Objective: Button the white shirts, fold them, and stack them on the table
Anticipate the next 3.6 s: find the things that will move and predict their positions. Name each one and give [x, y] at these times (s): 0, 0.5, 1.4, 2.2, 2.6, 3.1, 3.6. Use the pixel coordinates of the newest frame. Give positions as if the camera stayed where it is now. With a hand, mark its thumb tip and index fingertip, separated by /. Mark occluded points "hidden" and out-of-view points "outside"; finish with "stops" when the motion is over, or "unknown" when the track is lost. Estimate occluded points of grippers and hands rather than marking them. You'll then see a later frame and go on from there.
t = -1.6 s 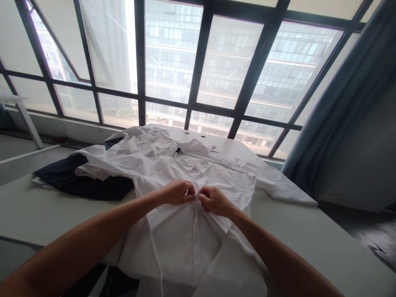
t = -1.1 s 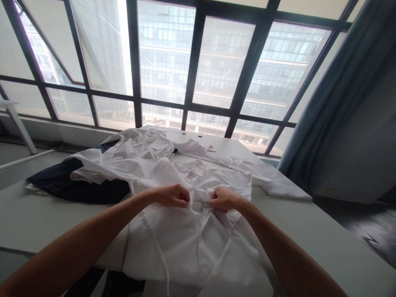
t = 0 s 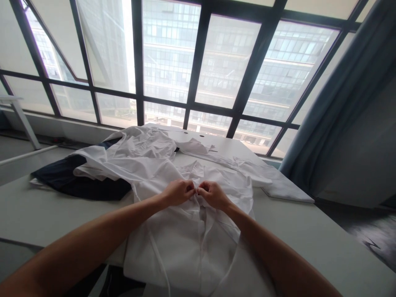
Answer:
white button-up shirt: [192, 219] [192, 219] [194, 222] [194, 222] [196, 223] [196, 224] [197, 226]
left hand: [195, 191]/[193, 192] [194, 191]/[194, 194] [192, 191]/[193, 195] [187, 186]/[185, 185] [197, 195]/[197, 197] [198, 178]/[191, 190] [176, 169]/[178, 170]
right hand: [198, 189]/[198, 193] [199, 191]/[200, 195] [206, 188]/[197, 182] [199, 189]/[205, 199] [210, 175]/[214, 171] [209, 193]/[204, 184] [225, 180]/[222, 177]

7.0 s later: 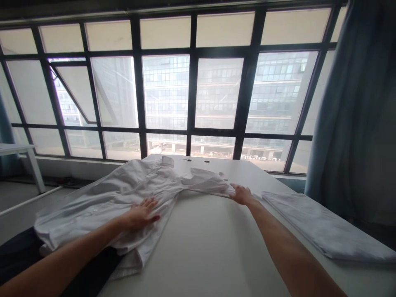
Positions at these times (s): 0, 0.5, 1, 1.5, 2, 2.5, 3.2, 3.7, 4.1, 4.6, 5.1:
white button-up shirt: [121, 198] [93, 227] stops
white button-up shirt: [322, 227] [331, 231] [212, 266] outside [211, 252] outside outside outside outside outside outside
left hand: [157, 214]/[157, 201] [166, 212]/[165, 201] [181, 224]/[178, 220] [178, 258]/[168, 239] [183, 234]/[186, 219] [195, 266]/[199, 253] [162, 265]/[161, 252] outside/[204, 293] [76, 184]/[87, 183] [196, 274]/[197, 268] [203, 285]/[209, 281]
right hand: [231, 194]/[230, 184] [287, 224]/[291, 224] [222, 257]/[220, 240] [229, 275]/[231, 269] [235, 229]/[233, 230] [248, 257]/[236, 260] [256, 270]/[277, 280] [222, 286]/[220, 285] unknown

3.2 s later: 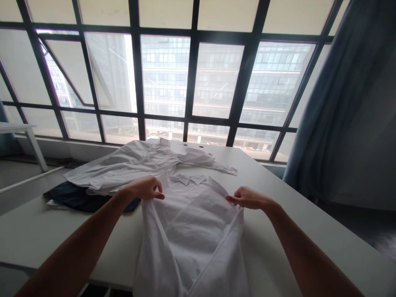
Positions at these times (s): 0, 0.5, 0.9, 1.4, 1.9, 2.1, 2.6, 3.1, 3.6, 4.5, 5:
white button-up shirt: [193, 231] [192, 232] [197, 216] [196, 233] [196, 238] [197, 237] [198, 233] [196, 235] [196, 241] [199, 238] [197, 237]
left hand: [166, 199]/[164, 195] [192, 213]/[191, 209] [107, 147]/[112, 148] [187, 205]/[188, 203] [190, 212]/[195, 212] [191, 209]/[197, 205] [195, 203]/[194, 203] [194, 205]/[196, 207] [194, 208]/[190, 212] [179, 185]/[175, 190] [181, 182]/[175, 180]
right hand: [223, 202]/[235, 208] [201, 208]/[200, 209] unknown

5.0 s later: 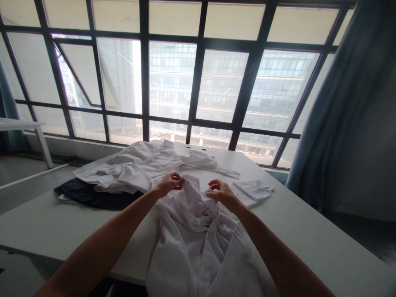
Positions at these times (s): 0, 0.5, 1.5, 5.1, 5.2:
white button-up shirt: [201, 235] [202, 236] [202, 233] [134, 170] [134, 170]
left hand: [186, 182]/[180, 180] [181, 184]/[181, 183] [191, 197]/[193, 195] unknown
right hand: [207, 193]/[209, 186] [217, 185]/[216, 184] [203, 198]/[205, 201] [213, 194]/[213, 189] [213, 193]/[214, 191]

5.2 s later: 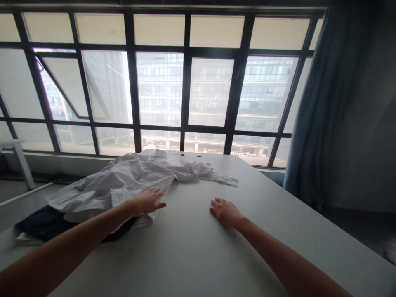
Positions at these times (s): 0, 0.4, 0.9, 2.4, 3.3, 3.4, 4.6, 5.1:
white button-up shirt: [114, 190] [114, 190] [114, 190] [199, 260] [199, 249] [199, 249] [194, 223] [196, 203]
left hand: [165, 200]/[164, 192] [197, 211]/[194, 203] [193, 215]/[193, 208] [216, 247]/[218, 255] [175, 219]/[172, 206] [176, 218]/[172, 205] [160, 241]/[169, 223] [141, 204]/[145, 200]
right hand: [211, 209]/[211, 205] [214, 212]/[213, 212] [214, 213]/[212, 210] [222, 210]/[215, 199] [229, 210]/[231, 210] [219, 225]/[221, 217] [230, 227]/[227, 225] [250, 194]/[246, 194]

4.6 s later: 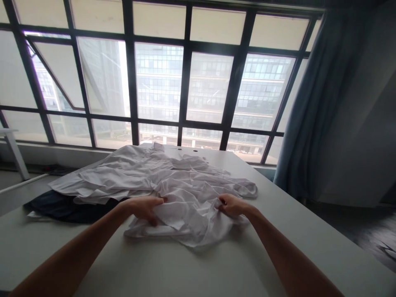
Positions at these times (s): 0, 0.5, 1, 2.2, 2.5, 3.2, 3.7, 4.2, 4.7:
white button-up shirt: [189, 205] [192, 189] [198, 214] [191, 226] [191, 228] [193, 231] stops
left hand: [159, 217]/[167, 204] [141, 188]/[145, 186] [115, 168]/[124, 184] [189, 216]/[193, 216] [191, 216]/[195, 215] [192, 218]/[194, 219] [193, 217]/[194, 218] [191, 216]/[191, 217] [193, 212]/[194, 213]
right hand: [220, 209]/[218, 207] [239, 182]/[236, 183] [280, 172]/[260, 174] [195, 214]/[197, 219] [198, 214]/[199, 219] [201, 217]/[203, 221] [197, 218]/[200, 223] [201, 213]/[199, 214] [200, 215]/[199, 215]

